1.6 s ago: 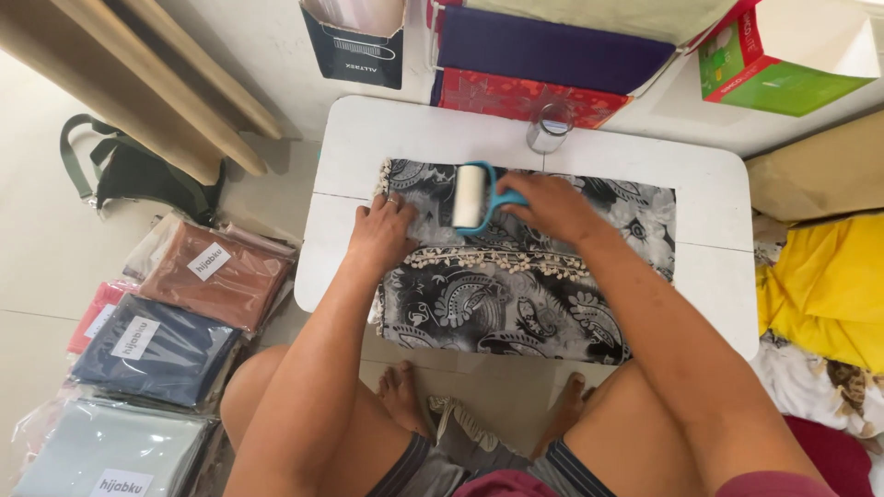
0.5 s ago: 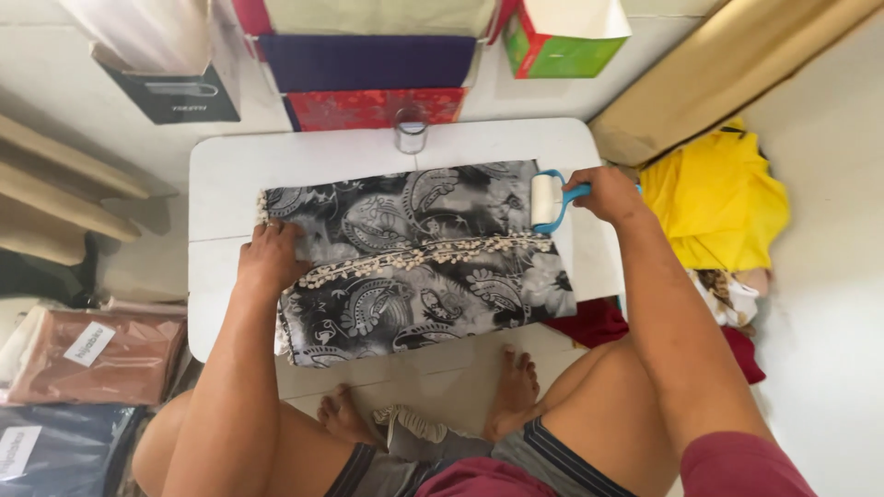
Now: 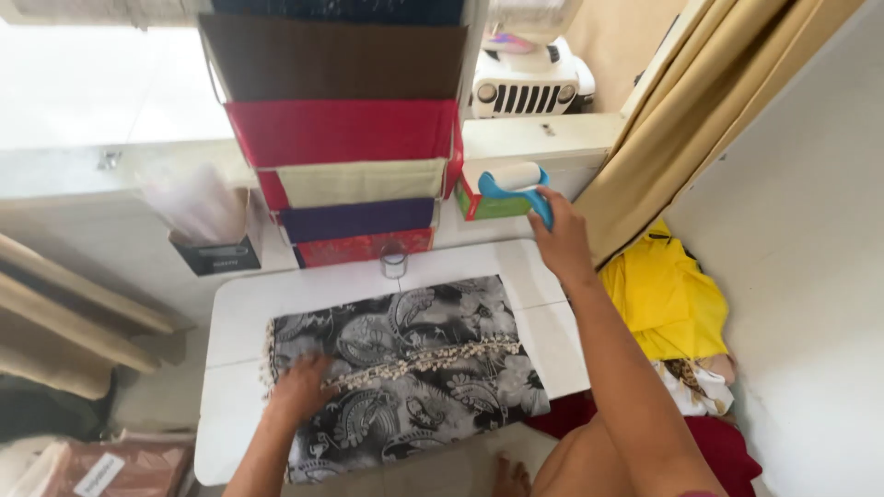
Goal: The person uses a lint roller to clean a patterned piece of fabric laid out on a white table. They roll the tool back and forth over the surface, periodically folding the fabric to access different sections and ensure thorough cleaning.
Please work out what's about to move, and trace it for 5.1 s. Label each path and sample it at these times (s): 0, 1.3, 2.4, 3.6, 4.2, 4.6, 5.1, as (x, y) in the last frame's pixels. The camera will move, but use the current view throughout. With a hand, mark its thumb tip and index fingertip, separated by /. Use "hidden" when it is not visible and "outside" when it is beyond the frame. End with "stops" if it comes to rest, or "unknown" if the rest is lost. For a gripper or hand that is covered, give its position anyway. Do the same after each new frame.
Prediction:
blue-handled lint roller: (522, 191) (521, 220) stops
left hand: (336, 390)/(333, 358) (358, 363)/(338, 332) (312, 467)/(303, 443) (300, 465)/(291, 470) (299, 460)/(288, 459) (292, 469)/(279, 473) (277, 476)/(268, 468)
right hand: (532, 213)/(536, 188) (458, 344)/(465, 310) (381, 475)/(382, 431) (345, 411)/(353, 405) (335, 409)/(342, 402) (341, 405)/(345, 396) (323, 492)/(316, 476)

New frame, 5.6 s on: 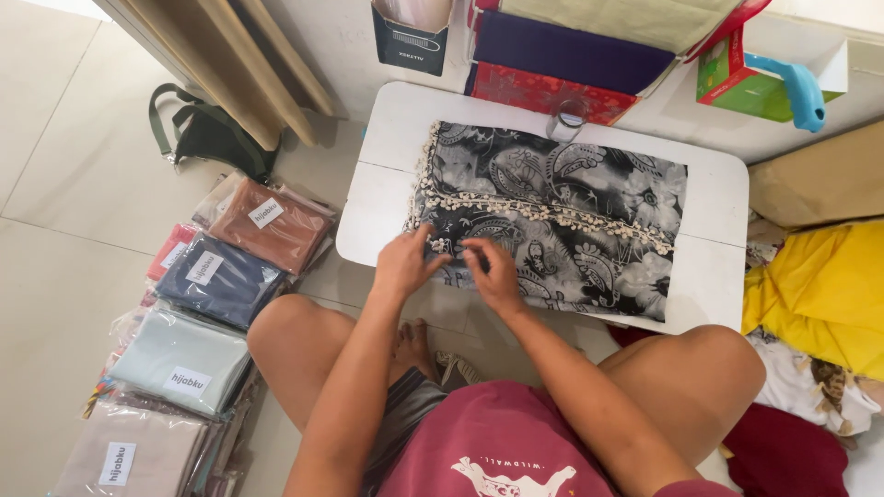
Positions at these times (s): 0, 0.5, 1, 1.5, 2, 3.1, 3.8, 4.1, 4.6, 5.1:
blue-handled lint roller: (794, 83) (794, 83) (794, 83) (794, 83) (775, 62) (492, 238) (617, 265) (677, 283) (517, 249) (444, 235)
black and grey patterned fabric: (550, 218) (550, 219) (547, 216) (539, 215) (535, 218) (540, 216) (530, 219) (529, 218) (540, 216) (541, 211)
left hand: (448, 259)/(432, 236) (381, 252)/(374, 241) (421, 246)/(424, 230) (442, 263)/(446, 235) (427, 248)/(430, 229) (409, 262)/(412, 218) (411, 262)/(412, 216) (411, 261)/(412, 216) (407, 261)/(410, 217) (402, 250)/(408, 216)
right hand: (466, 250)/(461, 242) (528, 251)/(529, 242) (592, 302)/(600, 276) (630, 298)/(646, 279) (766, 73)/(844, 22) (516, 249)/(501, 231) (646, 277)/(633, 257) (714, 301)/(700, 278) (545, 262)/(528, 242) (473, 251)/(454, 231)

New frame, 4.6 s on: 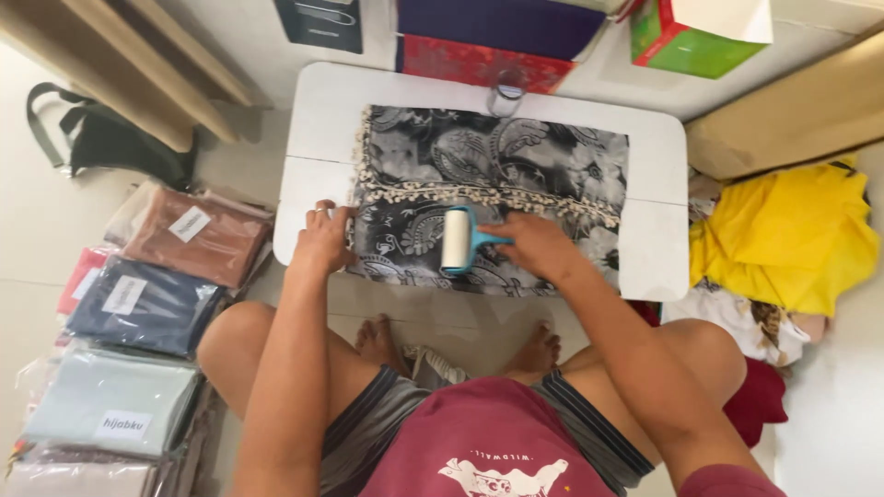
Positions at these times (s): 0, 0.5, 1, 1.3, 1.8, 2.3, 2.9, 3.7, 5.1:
blue-handled lint roller: (468, 239) (392, 232) (388, 241) (476, 257) (636, 276) (627, 274) (559, 234) (697, 103) (721, 26)
black and grey patterned fabric: (489, 200) (489, 196) (486, 197) (484, 196) (478, 200) (481, 203) (482, 201) (485, 208) (495, 219)
left hand: (355, 263)/(352, 216) (349, 252)/(351, 215) (350, 239)/(346, 212) (346, 237)/(347, 212) (343, 234)/(343, 214) (372, 253)/(384, 228) (374, 258)/(384, 235) (382, 250)/(374, 227) (355, 287)/(362, 275)
right hand: (498, 250)/(479, 230) (423, 247)/(400, 228) (421, 260)/(398, 235) (509, 272)/(489, 249) (673, 294)/(655, 268) (661, 289)/(646, 264) (589, 248)/(571, 228) (735, 144)/(750, 102) (634, 307)/(628, 302)

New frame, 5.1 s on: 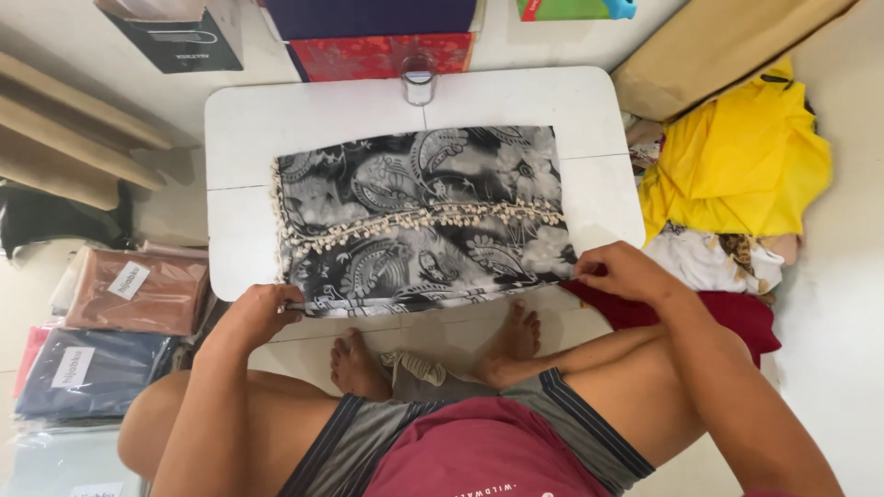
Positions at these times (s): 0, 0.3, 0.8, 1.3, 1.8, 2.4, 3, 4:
blue-handled lint roller: (619, 7) (619, 7) (619, 7) (619, 7) (619, 7) (619, 7) (619, 7) (417, 173)
black and grey patterned fabric: (423, 221) (418, 201) (415, 181) (419, 172) (411, 169) (408, 173) (431, 187) (411, 195)
left hand: (295, 319)/(302, 304) (273, 249)/(278, 234) (280, 165)/(280, 157) (282, 155)/(271, 142) (360, 199)/(342, 153) (344, 210)/(319, 154) (335, 195)/(323, 158) (300, 220)/(314, 190)
right hand: (580, 280)/(575, 276) (595, 200)/(587, 189) (555, 131)/(551, 126) (543, 120)/(538, 108) (467, 171)/(474, 126) (487, 182)/(492, 133) outside (444, 171)/(428, 158)

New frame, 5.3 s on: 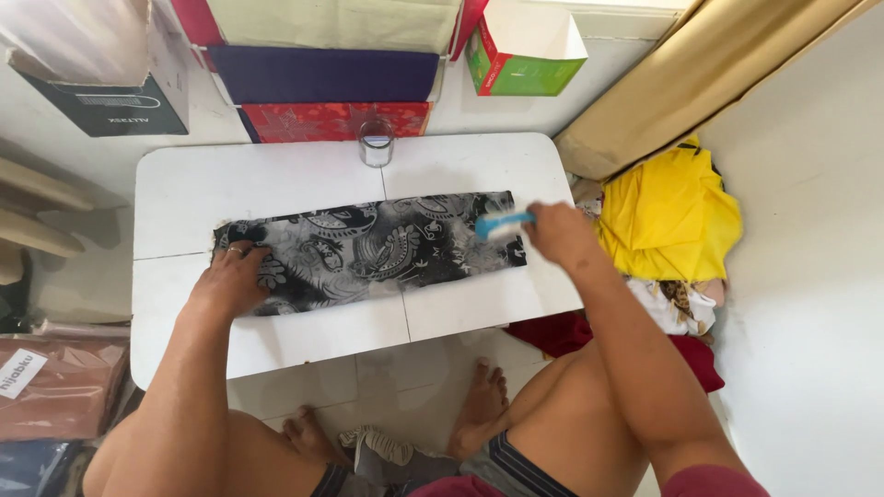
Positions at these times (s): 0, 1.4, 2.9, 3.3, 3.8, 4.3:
blue-handled lint roller: (503, 224) (491, 194) (480, 246) (445, 253) (393, 269) (348, 281)
black and grey patterned fabric: (373, 253) (371, 253) (372, 253) (367, 251) (347, 259) (332, 263)
left hand: (265, 292)/(267, 253) (272, 297)/(268, 254) (260, 294)/(265, 262) (221, 287)/(236, 269) (223, 308)/(209, 305) (220, 327)/(212, 298)
right hand: (524, 229)/(525, 219) (503, 206)/(502, 195) (507, 251)/(487, 232) (477, 251)/(457, 236) (429, 266)/(405, 254) (380, 274)/(358, 262)

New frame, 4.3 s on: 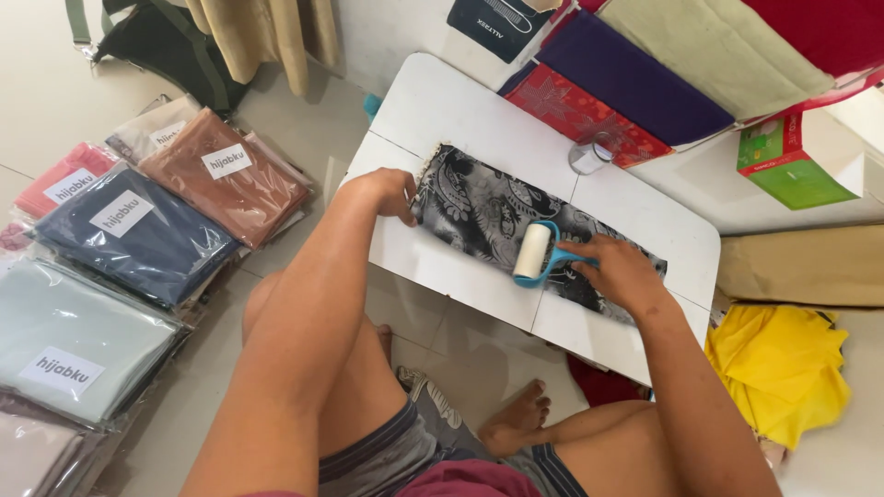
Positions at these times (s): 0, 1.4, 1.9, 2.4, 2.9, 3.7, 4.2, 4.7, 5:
blue-handled lint roller: (546, 254) (475, 172) (454, 145) (459, 153) (582, 219) (640, 278) (581, 251) (658, 309) (705, 301)
left hand: (412, 225)/(412, 197) (411, 167)/(412, 152) (405, 182)/(403, 161) (404, 187)/(403, 158) (403, 187)/(404, 162) (425, 219)/(448, 186) (443, 229)/(454, 189) (442, 231)/(450, 188) (451, 202)/(454, 178)
right hand: (576, 265)/(560, 243) (506, 190)/(491, 169) (486, 158)/(470, 136) (491, 167)/(478, 143) (610, 237)/(599, 219) (666, 294)/(655, 273) (609, 272)/(594, 249) (684, 329)/(674, 303) (732, 323)/(724, 292)

